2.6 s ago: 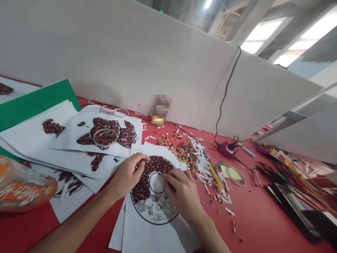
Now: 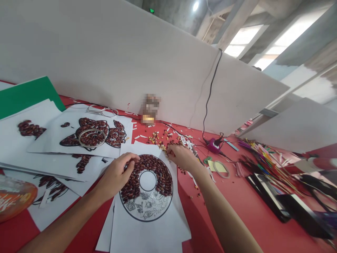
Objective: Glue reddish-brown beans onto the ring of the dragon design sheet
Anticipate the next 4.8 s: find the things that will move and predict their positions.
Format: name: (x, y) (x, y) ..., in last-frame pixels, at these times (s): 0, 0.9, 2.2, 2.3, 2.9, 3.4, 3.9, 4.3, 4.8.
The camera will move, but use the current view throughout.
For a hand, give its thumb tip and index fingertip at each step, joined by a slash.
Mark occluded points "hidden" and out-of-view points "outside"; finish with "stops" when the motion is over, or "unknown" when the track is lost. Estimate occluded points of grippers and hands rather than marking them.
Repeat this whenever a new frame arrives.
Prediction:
reddish-brown bean: hidden hidden hidden hidden hidden hidden hidden (164, 151) (158, 169)
right hand: (173, 154)/(169, 156) (154, 171)/(150, 172) (157, 178)/(151, 173) (158, 177)/(151, 172) (156, 176)/(150, 169) (171, 154)/(168, 155) (169, 151)/(168, 154) (166, 151)/(166, 152) (162, 167)/(159, 168)

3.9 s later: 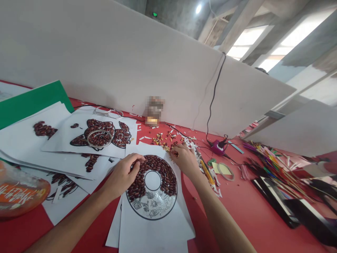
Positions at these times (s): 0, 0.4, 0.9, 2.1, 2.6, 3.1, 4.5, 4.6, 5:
reddish-brown bean: hidden (168, 152) (163, 170) hidden hidden hidden hidden hidden hidden
right hand: (173, 152)/(172, 155) (171, 152)/(170, 154) (166, 168)/(164, 169) (168, 174)/(159, 170) (181, 164)/(174, 160) (190, 167)/(180, 163) (184, 160)/(182, 162) (184, 160)/(182, 162) (190, 162)/(185, 161)

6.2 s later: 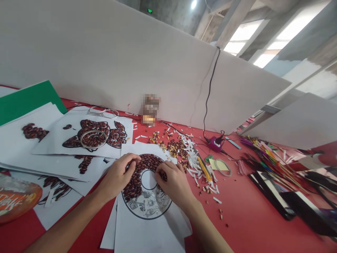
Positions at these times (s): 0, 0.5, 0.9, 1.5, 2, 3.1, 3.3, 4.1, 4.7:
reddish-brown bean: hidden hidden hidden hidden hidden hidden (177, 159) (155, 177) (156, 181)
right hand: (160, 174)/(158, 175) (162, 177)/(154, 175) (164, 175)/(156, 174) (164, 176)/(156, 175) (162, 180)/(156, 177) (181, 160)/(178, 159) (181, 159)/(177, 160) (160, 177)/(158, 180) (164, 181)/(154, 182)

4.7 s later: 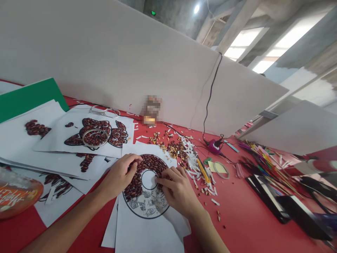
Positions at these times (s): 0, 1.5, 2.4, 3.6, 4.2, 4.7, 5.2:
left hand: (137, 162)/(142, 161) (137, 162)/(143, 161) (137, 163)/(143, 161) (136, 162)/(142, 162) (138, 165)/(147, 159) (145, 178)/(153, 164) (143, 174)/(152, 165)
right hand: (164, 181)/(155, 182) (168, 180)/(159, 179) (164, 180)/(161, 186) (167, 179)/(156, 181) (151, 193)/(152, 166) (161, 181)/(156, 165) (185, 164)/(182, 166)

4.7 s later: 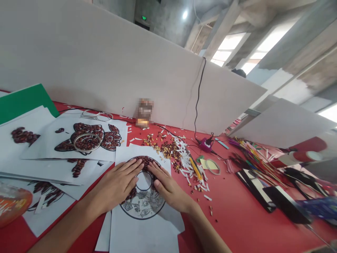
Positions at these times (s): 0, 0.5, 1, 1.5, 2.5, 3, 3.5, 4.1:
reddish-brown bean: hidden hidden hidden (172, 166) (136, 190) hidden hidden hidden
right hand: (154, 180)/(149, 165) (178, 162)/(175, 164) (178, 164)/(173, 164) (176, 167)/(174, 168) (141, 192)/(135, 191) (135, 201)/(135, 201) (176, 162)/(172, 161) (183, 165)/(181, 166)

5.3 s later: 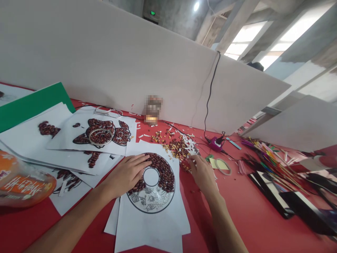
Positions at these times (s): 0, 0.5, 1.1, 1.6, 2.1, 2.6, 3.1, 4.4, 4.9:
reddish-brown bean: (189, 159) (141, 190) (133, 196) hidden hidden hidden hidden hidden hidden
left hand: (144, 169)/(153, 163) (144, 168)/(153, 162) (144, 168)/(152, 162) (144, 167)/(152, 162) (144, 167)/(153, 162) (144, 168)/(152, 162) (147, 166)/(152, 160) (142, 161)/(147, 154) (140, 159)/(146, 154)
right hand: (190, 159)/(188, 160) (146, 190)/(140, 191) (136, 194)/(133, 196) (136, 193)/(133, 197) (139, 201)/(134, 196) (134, 202)/(133, 200) (163, 170)/(153, 163) (179, 151)/(176, 151) (177, 151)/(175, 152)

